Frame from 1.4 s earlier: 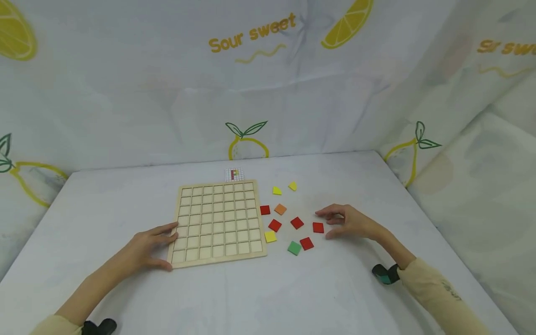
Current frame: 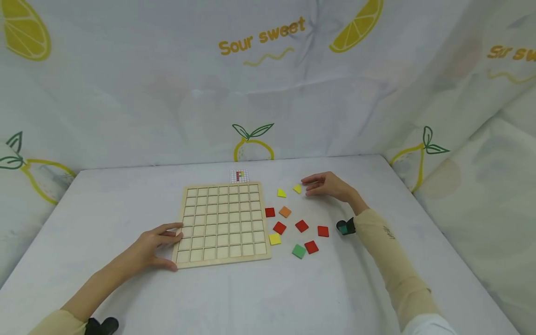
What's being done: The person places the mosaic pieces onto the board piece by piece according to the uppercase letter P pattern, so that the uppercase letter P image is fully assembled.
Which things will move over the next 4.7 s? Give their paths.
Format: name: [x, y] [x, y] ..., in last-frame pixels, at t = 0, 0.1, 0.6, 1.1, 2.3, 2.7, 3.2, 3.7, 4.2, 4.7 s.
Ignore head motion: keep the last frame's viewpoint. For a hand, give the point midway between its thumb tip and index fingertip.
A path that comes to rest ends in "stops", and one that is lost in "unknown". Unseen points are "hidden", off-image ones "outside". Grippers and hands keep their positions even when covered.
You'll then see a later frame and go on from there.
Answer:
yellow cut-corner mosaic tile: [297, 189] [297, 189] [296, 189] [297, 188] [298, 187] [290, 188] [273, 190] [255, 193] [241, 194] [234, 196]
right hand: [311, 188] [310, 188] [303, 188] [303, 189] [306, 189] [297, 190] [281, 191] [262, 193] [248, 194] [241, 195]

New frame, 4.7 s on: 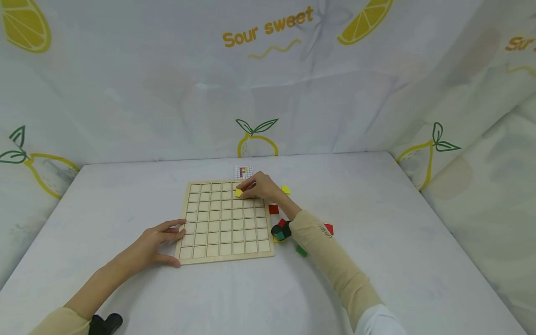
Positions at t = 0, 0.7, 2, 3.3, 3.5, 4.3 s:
orange square mosaic tile: [289, 209] [289, 209] [289, 209] [295, 198] [296, 196] [277, 193]
right hand: [244, 192] [244, 193] [298, 195] [305, 199] [306, 196] [288, 193]

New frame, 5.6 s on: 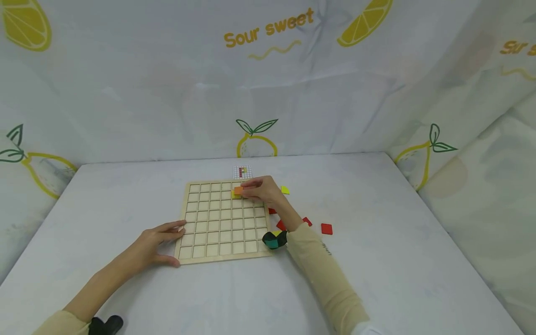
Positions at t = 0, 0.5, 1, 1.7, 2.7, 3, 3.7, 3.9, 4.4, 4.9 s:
orange square mosaic tile: [239, 191] [232, 193] [226, 194] stops
right hand: [247, 190] [238, 192] [234, 193] [232, 191] [296, 178] [313, 185] [345, 210] [343, 224] [337, 231] [337, 228]

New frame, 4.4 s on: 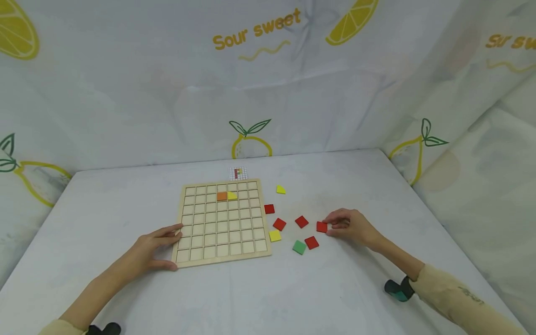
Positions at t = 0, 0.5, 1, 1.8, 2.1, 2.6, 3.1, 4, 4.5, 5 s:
red square mosaic tile: [322, 227] [322, 223] [320, 223] [302, 211] [290, 207] [268, 198] [254, 192] [230, 190] [221, 191] [216, 194]
right hand: [333, 228] [333, 225] [330, 225] [311, 211] [299, 207] [277, 197] [262, 191] [238, 189] [229, 190] [224, 193]

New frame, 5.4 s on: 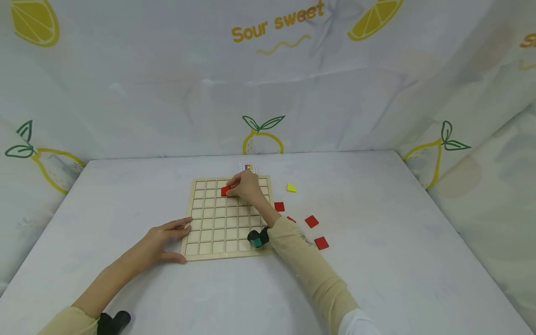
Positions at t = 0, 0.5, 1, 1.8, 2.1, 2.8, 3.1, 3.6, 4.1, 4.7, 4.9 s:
right hand: [232, 190] [231, 191] [230, 191] [240, 184] [249, 182] [290, 184] [305, 194] [318, 213] [328, 219] [324, 222] [322, 222]

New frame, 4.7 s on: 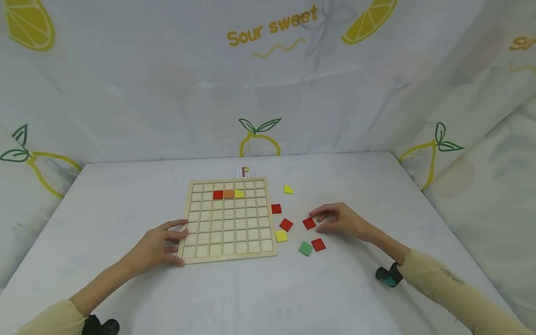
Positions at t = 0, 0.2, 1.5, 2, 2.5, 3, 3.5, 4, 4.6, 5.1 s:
red square mosaic tile: [309, 223] [309, 223] [309, 218] [309, 217] [309, 217] [306, 216] [297, 210] [289, 207] [270, 204] [256, 203]
right hand: [320, 223] [319, 223] [319, 218] [320, 217] [320, 217] [317, 216] [307, 211] [299, 208] [278, 205] [264, 204]

